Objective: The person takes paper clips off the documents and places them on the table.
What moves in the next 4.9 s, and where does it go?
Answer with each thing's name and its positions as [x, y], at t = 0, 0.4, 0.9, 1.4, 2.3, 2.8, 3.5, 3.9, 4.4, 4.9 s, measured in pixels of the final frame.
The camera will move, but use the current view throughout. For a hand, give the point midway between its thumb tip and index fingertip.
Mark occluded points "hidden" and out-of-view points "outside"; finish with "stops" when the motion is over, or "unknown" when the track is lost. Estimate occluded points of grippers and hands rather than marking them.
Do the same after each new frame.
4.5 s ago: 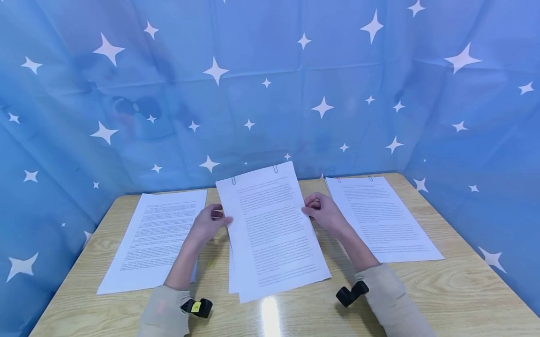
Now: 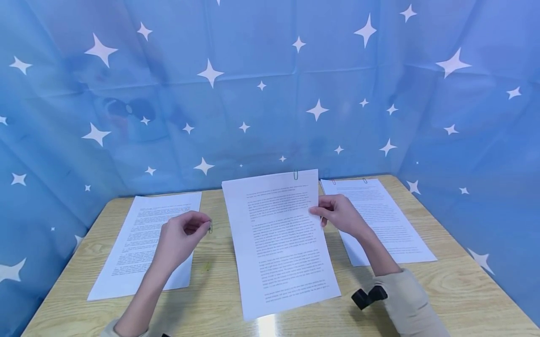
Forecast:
green paper clip: [210, 227] [206, 240] [199, 257] [196, 270] [196, 275] stops
left hand: [216, 225] [211, 238] [204, 256] [202, 269] [211, 247] [229, 229] [259, 203] [275, 194] [291, 184] [297, 180]

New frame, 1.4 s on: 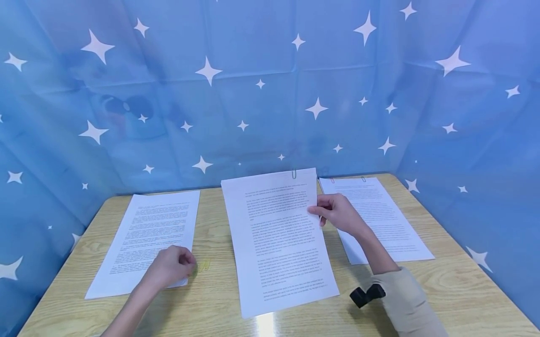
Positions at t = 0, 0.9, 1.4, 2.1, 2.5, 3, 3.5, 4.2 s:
green paper clip: [294, 174] [292, 175] [292, 175] [291, 174] [290, 176] [289, 179] [288, 181] [287, 183]
left hand: [201, 268] [209, 246] [228, 228] [258, 201] [273, 193] [289, 183] [295, 179] [294, 181]
right hand: [320, 214] [321, 214] [319, 214] [314, 212] [312, 212] stops

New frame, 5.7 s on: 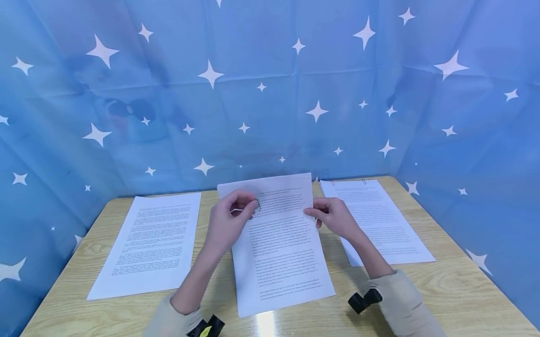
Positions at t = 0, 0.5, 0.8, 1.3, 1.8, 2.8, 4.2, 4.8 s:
printed white document: [274, 242] [275, 242] [275, 242] [274, 242] [274, 241] [274, 241] [274, 238] [272, 231]
green paper clip: [257, 206] [239, 222] [229, 232] [215, 249] [208, 260] [205, 278] stops
left hand: [264, 203] [245, 220] [235, 229] [220, 244] [213, 258] [208, 271] [236, 216] [237, 224]

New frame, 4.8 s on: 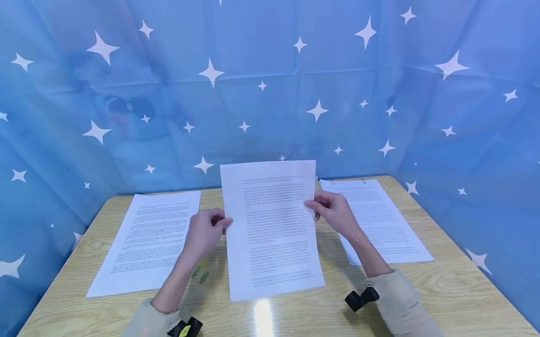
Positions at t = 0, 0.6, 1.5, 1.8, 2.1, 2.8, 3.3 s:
left hand: [237, 223] [230, 216] [236, 216] [236, 218] [236, 218] [234, 216] [250, 216]
right hand: [313, 204] [306, 215] [302, 213] [301, 214] [302, 214] [309, 209] [329, 207]

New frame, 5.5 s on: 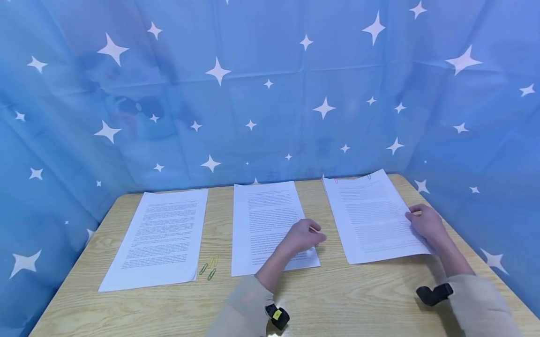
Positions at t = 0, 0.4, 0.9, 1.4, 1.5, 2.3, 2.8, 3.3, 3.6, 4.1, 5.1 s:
printed white document: [374, 216] [370, 213] [365, 211] [354, 209] [351, 208] [320, 209] [302, 216] [291, 225] [289, 227] [287, 232] [287, 239]
pink paper clip: [336, 182] [331, 183] [323, 173] [312, 161] [311, 159] [287, 151] [272, 158] [261, 166] [258, 167] [254, 173] [250, 185]
left hand: [331, 234] [345, 243] [342, 227] [327, 212] [323, 210] [289, 210] [272, 218] [262, 224] [258, 218] [250, 184] [256, 180]
right hand: [418, 212] [414, 211] [406, 208] [393, 208] [390, 207] [361, 200] [344, 208] [334, 215] [330, 214] [328, 216] [327, 219]

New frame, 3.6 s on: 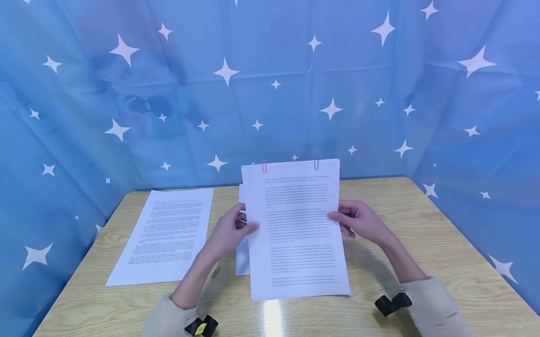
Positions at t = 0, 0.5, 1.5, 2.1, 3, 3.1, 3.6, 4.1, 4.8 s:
printed white document: [294, 228] [292, 233] [292, 240] [296, 235] [297, 227] stops
pink paper clip: [264, 168] [260, 174] [256, 185] [235, 181] [228, 230] [226, 238] [223, 261] [220, 270] [221, 271]
left hand: [263, 219] [255, 184] [262, 180] [241, 176] [234, 227] [234, 233] [229, 259] [227, 268] [237, 237]

